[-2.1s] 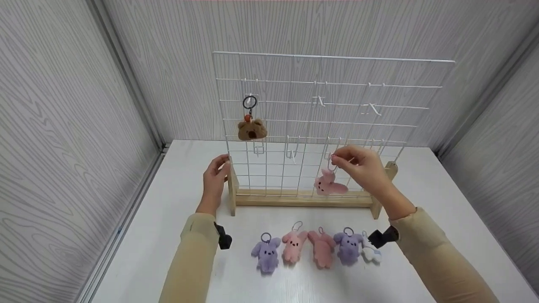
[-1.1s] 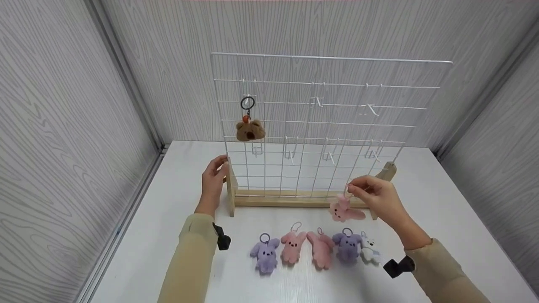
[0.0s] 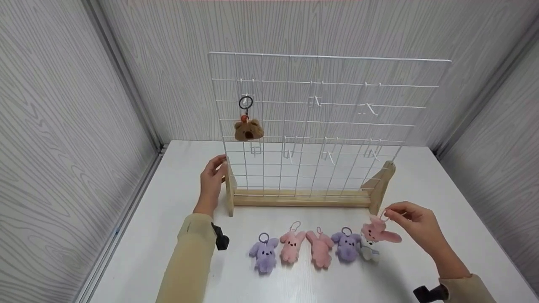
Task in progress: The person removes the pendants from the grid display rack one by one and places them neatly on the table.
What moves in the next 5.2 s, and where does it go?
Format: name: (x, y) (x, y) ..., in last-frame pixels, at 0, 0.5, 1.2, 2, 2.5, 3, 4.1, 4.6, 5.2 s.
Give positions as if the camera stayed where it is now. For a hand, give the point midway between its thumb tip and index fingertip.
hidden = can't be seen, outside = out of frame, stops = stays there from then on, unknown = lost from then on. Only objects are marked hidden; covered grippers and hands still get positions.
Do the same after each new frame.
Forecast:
pink plush bunny keychain: (377, 231) (394, 249) (408, 267) (400, 254) (390, 248) stops
right hand: (383, 208) (397, 225) (410, 244) (398, 228) (388, 220) (380, 217) (384, 215) (394, 217) (387, 210)

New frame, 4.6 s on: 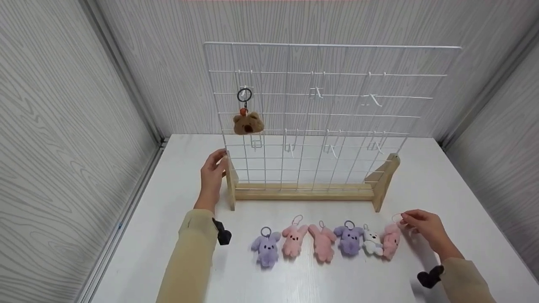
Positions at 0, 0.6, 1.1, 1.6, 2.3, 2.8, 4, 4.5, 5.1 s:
right hand: (398, 210) (391, 203) (378, 202) (382, 201) (363, 194) (346, 188) (313, 159) (293, 139) (264, 102)

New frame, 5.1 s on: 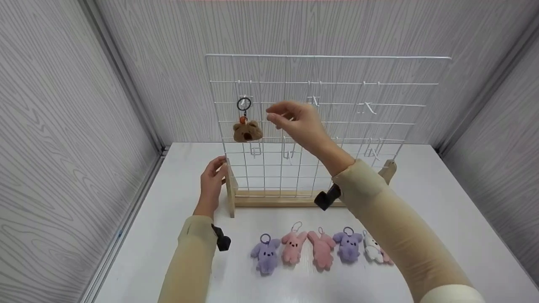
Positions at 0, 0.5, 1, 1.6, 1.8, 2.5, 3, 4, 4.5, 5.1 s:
brown plush bear head keychain: (248, 131) (248, 131) (247, 131) (247, 137) (249, 135) (258, 161) (271, 176) (310, 204) (333, 213) (368, 223)
right hand: (264, 110) (252, 98) (245, 99) (241, 103) (242, 102) (256, 128) (274, 145) (315, 178) (339, 188) (374, 199)

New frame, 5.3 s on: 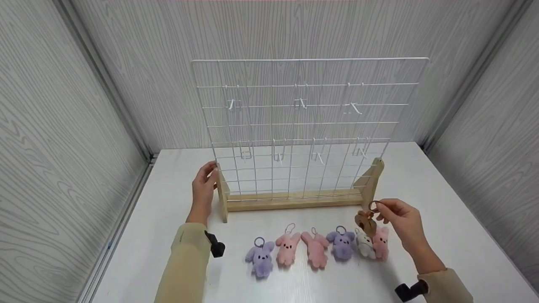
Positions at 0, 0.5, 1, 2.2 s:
brown plush bear head keychain: (365, 223) (389, 234) (400, 247) (410, 256)
right hand: (373, 201) (396, 212) (409, 226) (414, 233)

